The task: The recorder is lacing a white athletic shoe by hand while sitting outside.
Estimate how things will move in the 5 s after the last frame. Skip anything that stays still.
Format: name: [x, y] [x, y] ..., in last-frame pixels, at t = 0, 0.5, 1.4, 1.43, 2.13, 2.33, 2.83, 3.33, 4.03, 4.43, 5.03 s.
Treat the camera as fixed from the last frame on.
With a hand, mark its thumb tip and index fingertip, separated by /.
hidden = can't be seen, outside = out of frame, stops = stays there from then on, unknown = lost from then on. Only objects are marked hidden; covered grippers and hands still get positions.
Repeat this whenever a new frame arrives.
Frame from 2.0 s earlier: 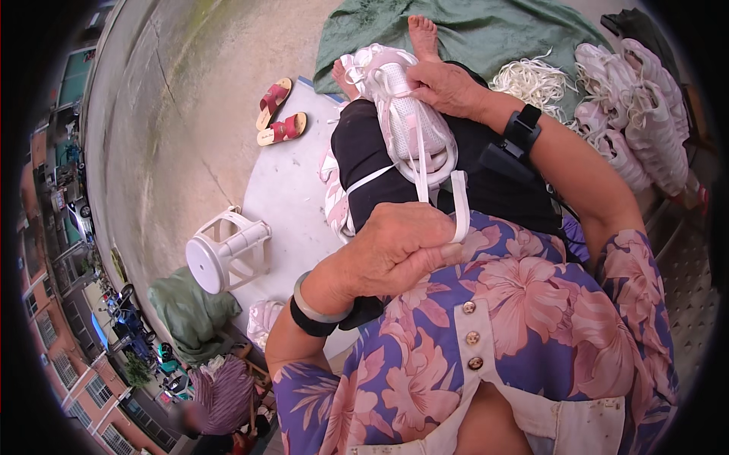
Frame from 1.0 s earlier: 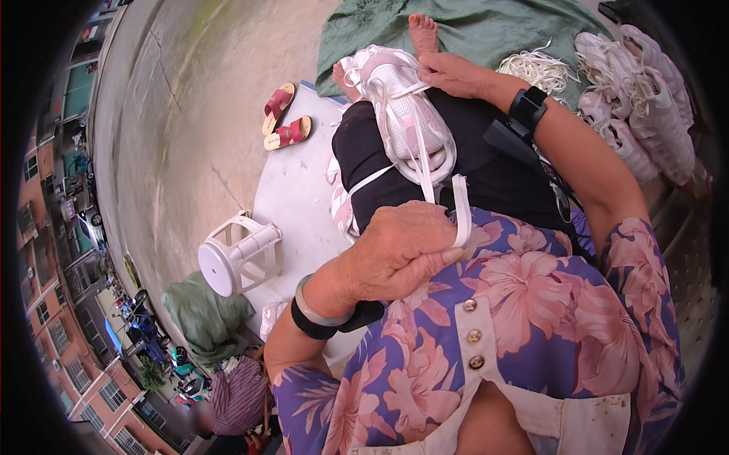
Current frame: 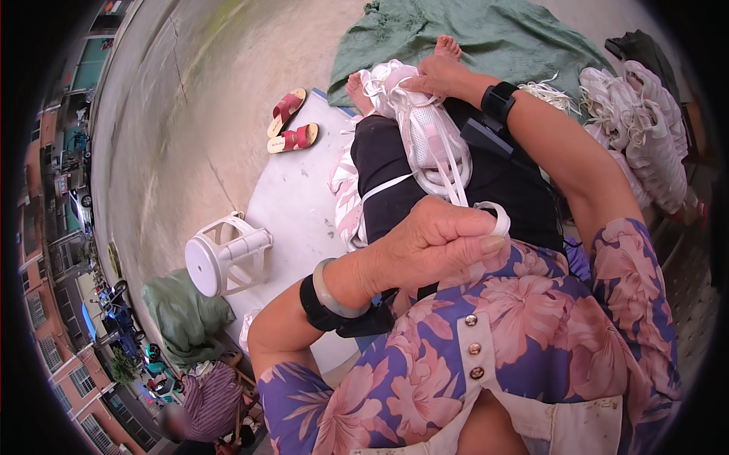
flat white shoelace: [452, 182] [453, 173] [443, 172] [443, 173] [456, 194] [453, 190] [469, 187] [459, 198] [483, 248] [490, 215] [509, 184]
left hand: [495, 246]/[494, 260] [503, 253]/[483, 259] [495, 246]/[470, 250] [493, 244]/[469, 249] [515, 301]/[498, 294] [510, 290]/[487, 286] [529, 289]/[516, 283] [519, 282]/[514, 281] [546, 401]/[557, 387] [555, 361]/[573, 344] [577, 341]/[577, 329]
right hand: [401, 86]/[429, 84] [415, 98]/[394, 105] [421, 98]/[414, 96] [420, 99]/[414, 95] [410, 106]/[415, 95] [409, 78]/[418, 75] [415, 91]/[430, 87] [432, 91]/[432, 95] [399, 96]/[423, 93] [451, 126]/[452, 122] [456, 147]/[448, 135]

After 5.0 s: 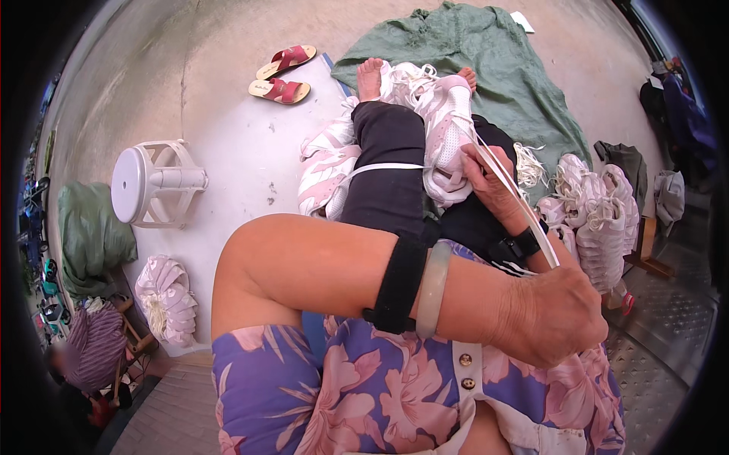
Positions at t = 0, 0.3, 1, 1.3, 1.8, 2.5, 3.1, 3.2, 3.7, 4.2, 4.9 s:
flat white shoelace: [522, 207] [522, 202] [514, 210] [496, 213] [527, 202] [448, 126] [449, 133] [449, 135] [452, 131] [442, 123] [432, 124]
left hand: [561, 346]/[566, 333] [567, 351]/[576, 333] [550, 349]/[560, 333] [540, 362]/[552, 350] [534, 365]/[542, 345] [263, 130]/[263, 132] [419, 151]/[428, 127] [418, 149]/[429, 125] [415, 139]/[417, 129] [265, 147]/[264, 146] [169, 153]/[171, 163]
right hand: [465, 162]/[464, 148] [469, 163]/[469, 148] [448, 129]/[446, 122] [458, 123]/[445, 125] [503, 123]/[495, 117] [527, 189]/[531, 182] [460, 167]/[473, 138] [459, 165]/[474, 135] [478, 159]/[484, 144] [561, 194]/[561, 187] [587, 196]/[581, 200]

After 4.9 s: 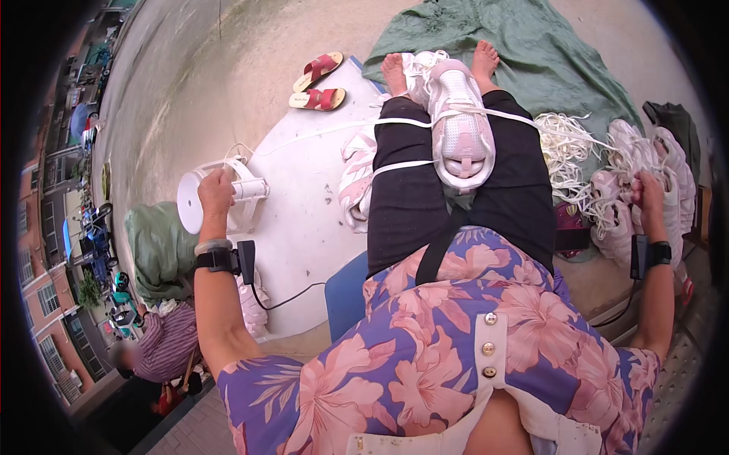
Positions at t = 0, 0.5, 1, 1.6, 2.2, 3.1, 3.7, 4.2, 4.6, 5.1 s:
white and pink athletic shoe: [459, 125] [473, 121] [474, 121] [472, 123] [470, 123] [468, 122] [467, 124] [469, 123] [473, 124] [465, 124]
flat white shoelace: [458, 110] [474, 108] [473, 104] [472, 104] [471, 105] [461, 107] [456, 105] [458, 105] [495, 126] [486, 125]
left hand: [235, 162]/[237, 169] [452, 115]/[451, 125] [438, 87]/[441, 96] [438, 95]/[438, 103] [450, 98]/[444, 108] [457, 125]/[449, 118] [446, 120]/[449, 111] [445, 121]/[452, 103] [446, 125]/[449, 110] [443, 100]/[439, 99]
right hand: [648, 178]/[643, 183] [496, 113]/[493, 117] [494, 104]/[493, 109] [492, 113]/[496, 113] [496, 116]/[503, 118] [465, 121]/[466, 112] [458, 118]/[457, 113] [467, 114]/[469, 112] [620, 234]/[621, 236] [554, 167]/[557, 152]

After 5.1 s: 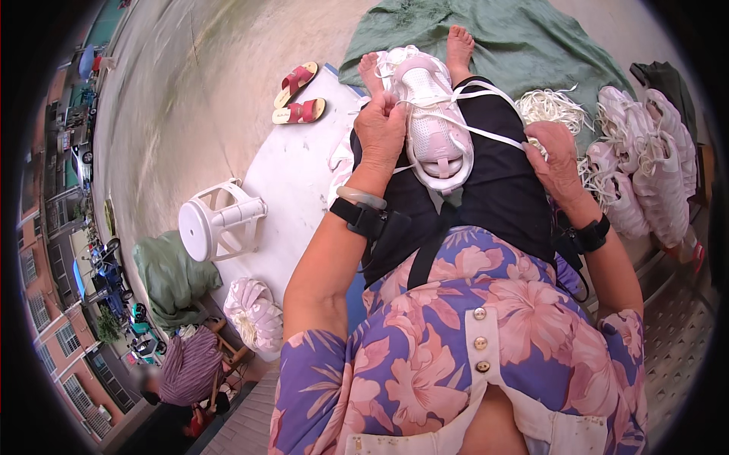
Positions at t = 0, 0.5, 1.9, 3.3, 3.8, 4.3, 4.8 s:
flat white shoelace: [453, 121] [446, 116] [451, 98] [435, 112] [442, 107] [440, 104] [435, 119]
left hand: [405, 104]/[400, 103] [414, 114]/[412, 113] [441, 115]/[439, 109] [349, 157]/[344, 141] [432, 139]/[434, 111] [410, 126]/[411, 107] [366, 173]/[367, 157]
right hand: [532, 149]/[532, 133] [491, 140]/[491, 135] [456, 127]/[463, 103] [457, 99]/[466, 90] [470, 105]/[472, 103] [468, 109]/[462, 102] [461, 108]/[460, 103]

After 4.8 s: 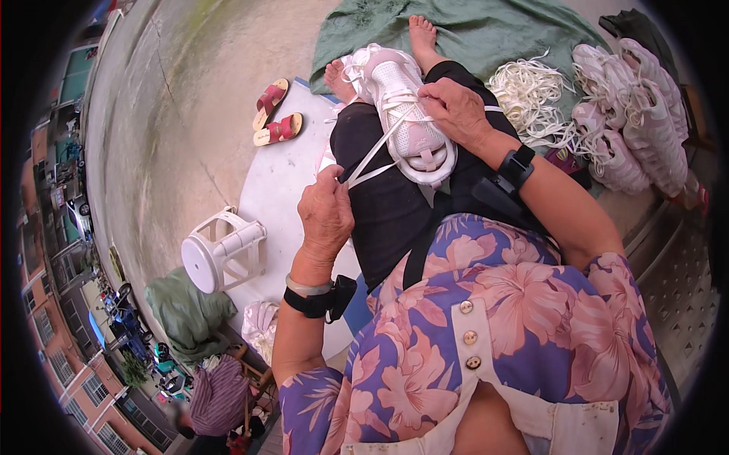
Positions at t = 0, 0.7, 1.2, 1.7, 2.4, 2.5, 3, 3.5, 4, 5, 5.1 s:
white and pink athletic shoe: [410, 118] [412, 118] [412, 118] [413, 121] [414, 120] [415, 120] [410, 118] [409, 139] [409, 139] [410, 118] [411, 117]
flat white shoelace: [401, 116] [396, 111] [395, 106] [388, 95] [394, 116] [398, 121] [457, 171] [391, 151] [402, 116] [405, 108] [407, 107]
left hand: [343, 185]/[340, 169] [316, 151]/[312, 150] [307, 110]/[306, 109] [325, 89]/[323, 91] [331, 170]/[339, 181] [341, 172]/[349, 184] [482, 241]/[475, 238] [340, 236]/[344, 222] [275, 238]/[274, 227] [379, 145]/[385, 157] [386, 122]/[387, 132]
right hand: [426, 99]/[424, 94] [455, 114]/[460, 115] [452, 110]/[460, 114] [420, 98]/[421, 88] [432, 111]/[428, 93] [430, 99]/[428, 88] [407, 111]/[404, 107] [350, 99]/[334, 98] [580, 82]/[583, 90] [453, 126]/[452, 133] [433, 110]/[433, 113]

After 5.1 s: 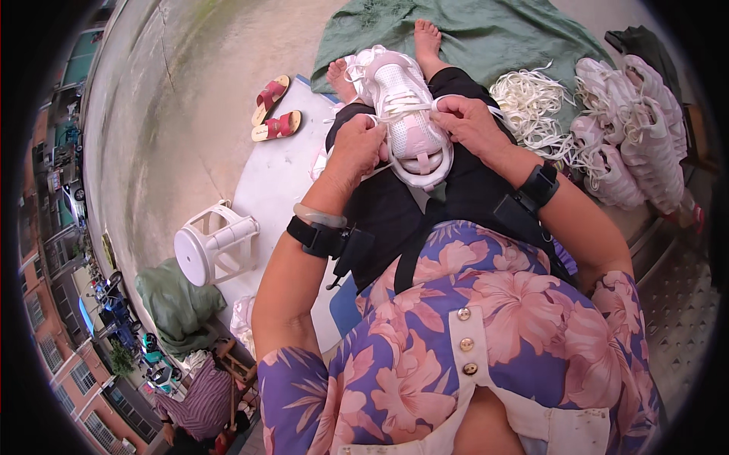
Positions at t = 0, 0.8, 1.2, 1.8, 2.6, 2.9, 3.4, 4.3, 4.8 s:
flat white shoelace: [407, 110] [406, 106] [406, 106] [407, 108] [406, 106] [393, 113] [383, 111] [424, 119] [415, 119]
left hand: [385, 124]/[385, 134] [368, 120]/[373, 128] [375, 120]/[376, 126] [377, 118]/[381, 122] [405, 132]/[385, 114] [401, 134]/[387, 128] [393, 133]/[393, 122] [365, 103]/[354, 92] [368, 111]/[369, 124]
right hand: [433, 115]/[432, 119] [434, 99]/[433, 96] [436, 104]/[435, 99] [438, 115]/[445, 103] [436, 116]/[434, 106] [406, 126]/[406, 123] [397, 120]/[400, 119] [535, 152]/[534, 142] [459, 139]/[453, 125]

